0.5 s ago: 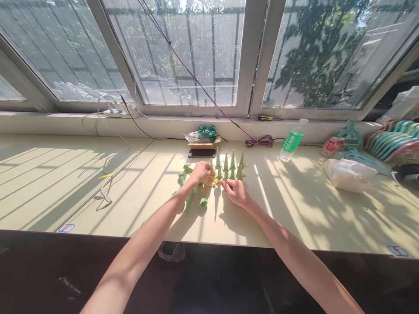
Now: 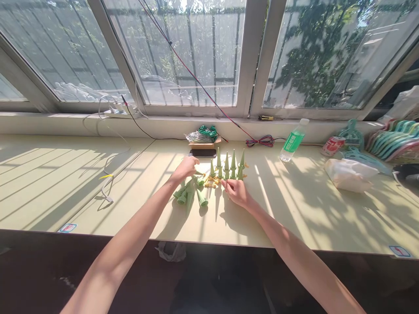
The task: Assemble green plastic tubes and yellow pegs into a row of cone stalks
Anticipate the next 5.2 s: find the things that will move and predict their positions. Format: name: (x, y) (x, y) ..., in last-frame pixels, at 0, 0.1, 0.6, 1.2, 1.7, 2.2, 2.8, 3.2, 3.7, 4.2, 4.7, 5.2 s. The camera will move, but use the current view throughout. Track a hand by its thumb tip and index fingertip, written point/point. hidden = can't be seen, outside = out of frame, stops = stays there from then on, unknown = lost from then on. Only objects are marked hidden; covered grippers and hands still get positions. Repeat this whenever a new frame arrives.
green plastic cone tube: (191, 171) (191, 171) (196, 173) (193, 178) (200, 184) (205, 188) (204, 181) (203, 178) (202, 178) (203, 182) (204, 185) (206, 187)
left hand: (197, 170)/(201, 167) (196, 167)/(197, 167) (195, 169)/(194, 171) (210, 175)/(207, 174) (216, 188)/(216, 188) (216, 188)/(214, 191) (212, 184)/(215, 183) (212, 183)/(215, 182) (212, 184)/(214, 184) (213, 187)/(213, 188) (214, 187)/(214, 189) (216, 189)/(217, 189)
right hand: (222, 181)/(231, 192) (222, 181)/(231, 192) (223, 181)/(232, 191) (226, 183)/(221, 182) (224, 186)/(218, 185) (225, 187)/(224, 189) (227, 184)/(223, 186) (225, 186)/(222, 190) (225, 186)/(222, 189) (224, 186)/(222, 189) (224, 185)/(224, 189) (223, 182)/(228, 195)

